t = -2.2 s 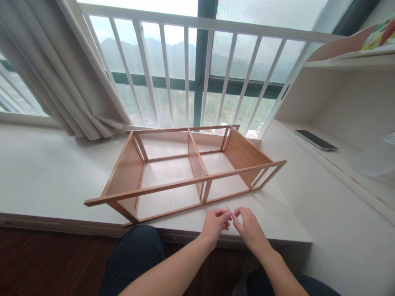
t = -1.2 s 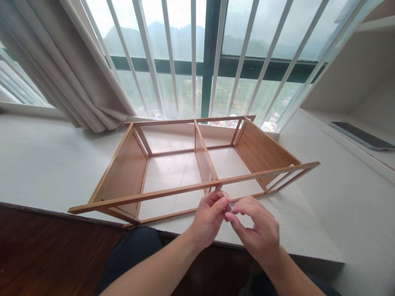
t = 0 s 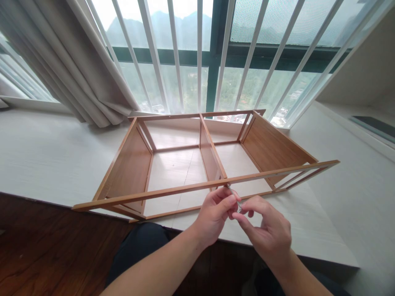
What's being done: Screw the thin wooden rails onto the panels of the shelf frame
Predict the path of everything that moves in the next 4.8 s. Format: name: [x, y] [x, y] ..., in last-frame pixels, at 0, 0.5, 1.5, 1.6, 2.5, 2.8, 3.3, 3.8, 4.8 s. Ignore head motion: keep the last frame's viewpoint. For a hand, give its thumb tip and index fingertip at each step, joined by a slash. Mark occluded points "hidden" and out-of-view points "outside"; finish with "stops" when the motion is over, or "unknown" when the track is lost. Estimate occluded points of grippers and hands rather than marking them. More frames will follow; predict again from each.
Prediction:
right hand: [235, 215]/[242, 212] [240, 207]/[239, 212] [241, 218]/[241, 218] [240, 215]/[241, 216] [251, 204]/[236, 216] [243, 215]/[237, 218] [239, 201]/[236, 221] [249, 213]/[236, 218] [240, 209]/[234, 221]

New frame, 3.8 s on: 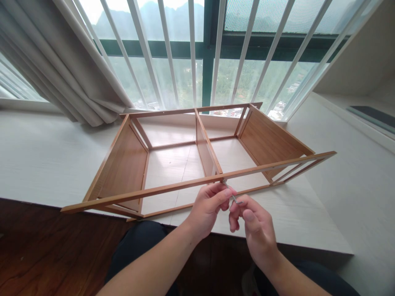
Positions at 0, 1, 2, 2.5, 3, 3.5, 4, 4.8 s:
right hand: [244, 208]/[232, 214] [236, 204]/[230, 216] [242, 199]/[227, 216] [233, 214]/[232, 224] [232, 207]/[231, 218] [235, 201]/[229, 215] [245, 194]/[231, 210] [232, 208]/[232, 216]

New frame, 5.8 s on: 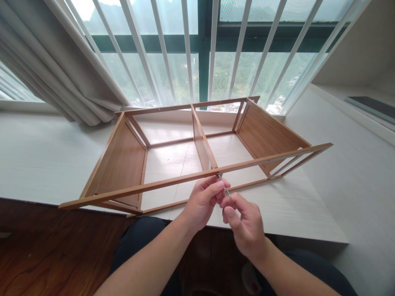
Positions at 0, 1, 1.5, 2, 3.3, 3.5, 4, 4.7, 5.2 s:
right hand: [226, 208]/[225, 217] [238, 187]/[228, 202] [224, 202]/[226, 208] [232, 190]/[228, 206] [228, 197]/[224, 207] [228, 196]/[224, 207] [232, 186]/[223, 203] [234, 193]/[225, 204] [228, 201]/[225, 206]

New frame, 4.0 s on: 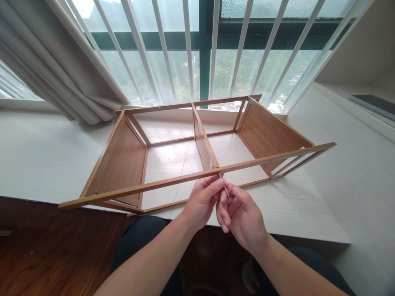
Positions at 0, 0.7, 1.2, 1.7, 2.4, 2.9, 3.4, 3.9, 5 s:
left hand: [224, 179]/[226, 190] [224, 182]/[230, 189] [223, 181]/[228, 188] [223, 179]/[228, 187] [224, 185]/[229, 189] [227, 188]/[226, 194] stops
right hand: [233, 185]/[224, 203] [235, 193]/[227, 204] [230, 201]/[226, 206] [229, 196]/[226, 208] [231, 187]/[227, 201] [231, 194]/[227, 208] [235, 196]/[229, 206] [227, 196]/[225, 207] [235, 198]/[229, 210]

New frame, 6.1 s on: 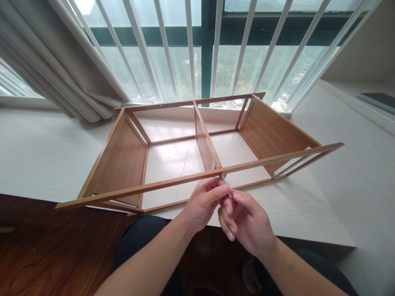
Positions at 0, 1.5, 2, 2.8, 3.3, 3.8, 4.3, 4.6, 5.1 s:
right hand: [232, 191]/[230, 215] [230, 198]/[228, 208] [235, 192]/[229, 208] [239, 191]/[227, 205] [236, 199]/[233, 211] [229, 198]/[230, 210] [238, 192]/[231, 213] [238, 190]/[233, 217] [234, 202]/[234, 219]

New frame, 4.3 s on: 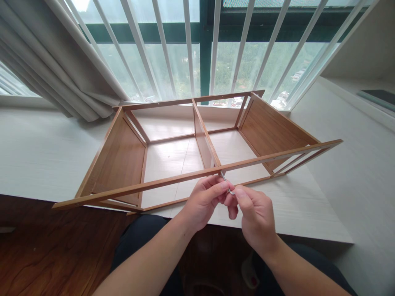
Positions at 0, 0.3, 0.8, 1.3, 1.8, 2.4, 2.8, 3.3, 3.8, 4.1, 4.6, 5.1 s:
right hand: [237, 190]/[229, 211] [237, 188]/[231, 215] [232, 200]/[233, 217] [227, 197]/[229, 210] [226, 193]/[230, 202] [228, 192]/[233, 209] [229, 189]/[226, 211] [225, 190]/[235, 210] [222, 191]/[231, 211] [221, 189]/[228, 212] [226, 189]/[233, 211] [225, 188]/[230, 212]

